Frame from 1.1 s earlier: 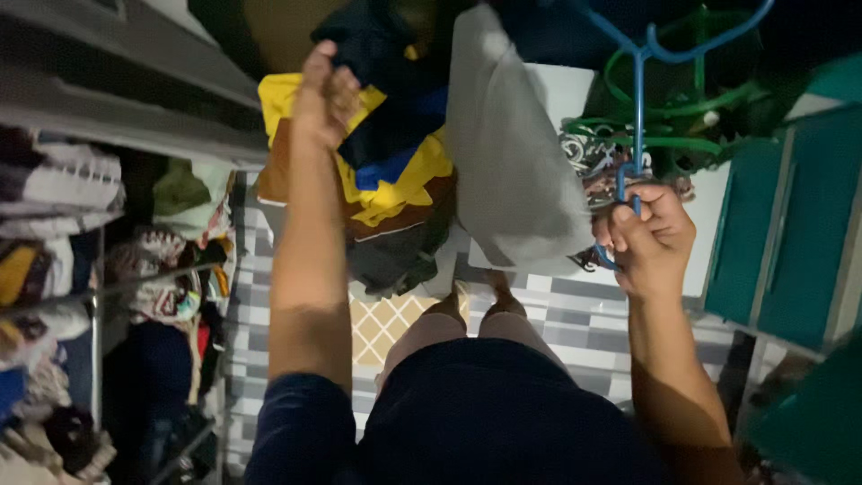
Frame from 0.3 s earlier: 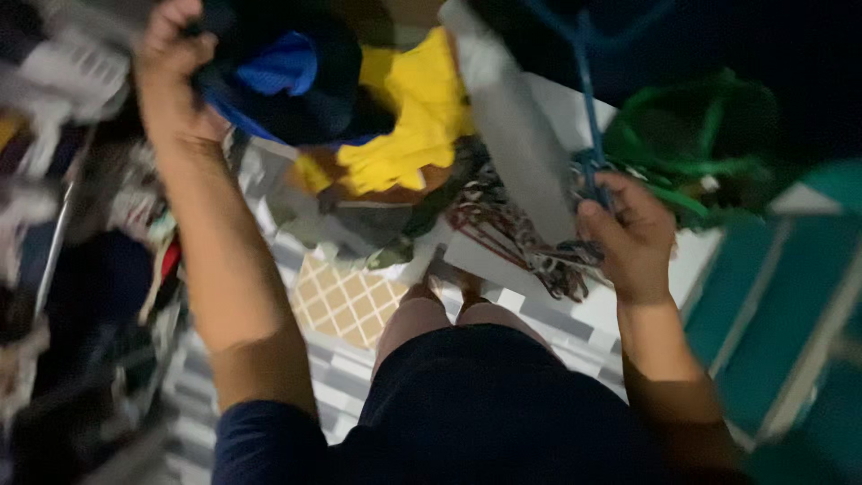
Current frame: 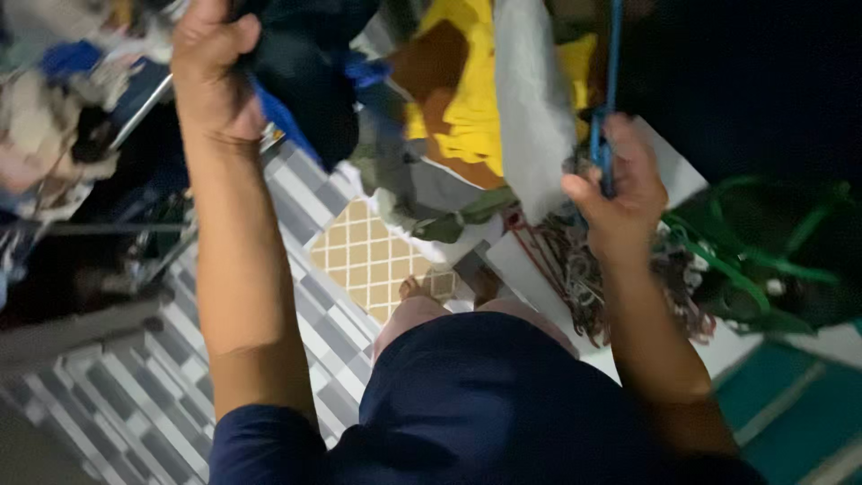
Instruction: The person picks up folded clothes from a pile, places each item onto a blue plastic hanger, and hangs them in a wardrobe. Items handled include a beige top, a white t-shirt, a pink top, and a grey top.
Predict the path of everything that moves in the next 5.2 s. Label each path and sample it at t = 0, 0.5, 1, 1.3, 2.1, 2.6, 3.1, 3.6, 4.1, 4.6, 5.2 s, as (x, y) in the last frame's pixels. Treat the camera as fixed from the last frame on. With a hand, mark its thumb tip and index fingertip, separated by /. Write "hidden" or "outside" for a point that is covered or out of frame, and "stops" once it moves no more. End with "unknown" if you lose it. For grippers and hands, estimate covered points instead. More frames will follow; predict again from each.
blue plastic hanger: (614, 47) (250, 78) (327, 90) (324, 78) (192, 127) (189, 100) (193, 104) (114, 159) (117, 158) (125, 213) (126, 155)
navy and blue cloth: (310, 67) (189, 185) (103, 190) (151, 166) (52, 257) (95, 244) (106, 234) (176, 269) (259, 185) (248, 263) (131, 224)
light grey cloth: (532, 108) (311, 213) (305, 159) (319, 131) (192, 182) (264, 243) (174, 137) (297, 297) (273, 275) (275, 285) (270, 242)
left hand: (257, 33)/outside (92, 182)/(72, 114) outside (88, 255)/(75, 235) outside (2, 257)/outside outside (98, 204)/(68, 172) (168, 128)/(165, 113) (138, 123)/(117, 107) (98, 212)/(44, 193)
right hand: (567, 182)/(604, 136) (297, 166)/(282, 125) (289, 23)/(280, 19) (294, 31)/(284, 25) (231, 193)/(235, 179) (231, 166)/(240, 155) (251, 181)/(263, 166) (305, 232)/(314, 196) (267, 240)/(235, 167) (277, 249)/(249, 201) (287, 220)/(273, 194)

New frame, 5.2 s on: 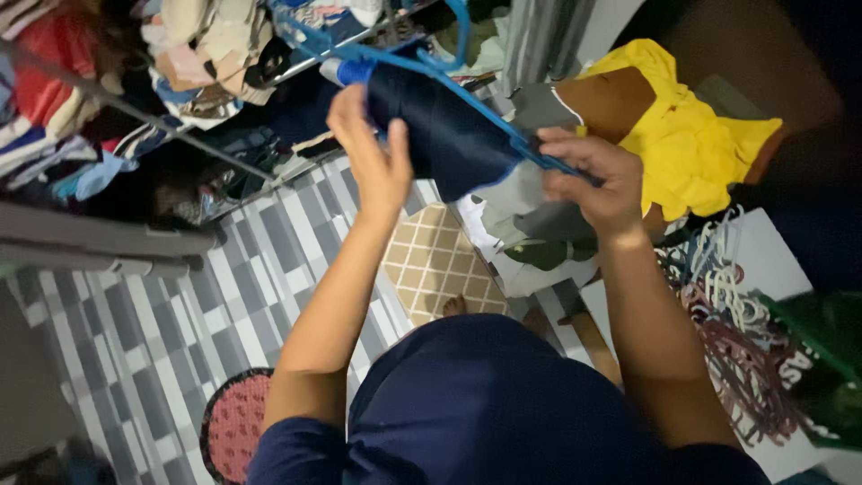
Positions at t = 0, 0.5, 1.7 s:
blue plastic hanger: (438, 74) (711, 128) outside
navy and blue cloth: (442, 132) (602, 200) outside
light grey cloth: (519, 195) (622, 296) outside
left hand: (400, 114)/(362, 81) (584, 158)/(571, 149) outside
right hand: (550, 179)/(549, 151) (745, 319)/(740, 287) outside

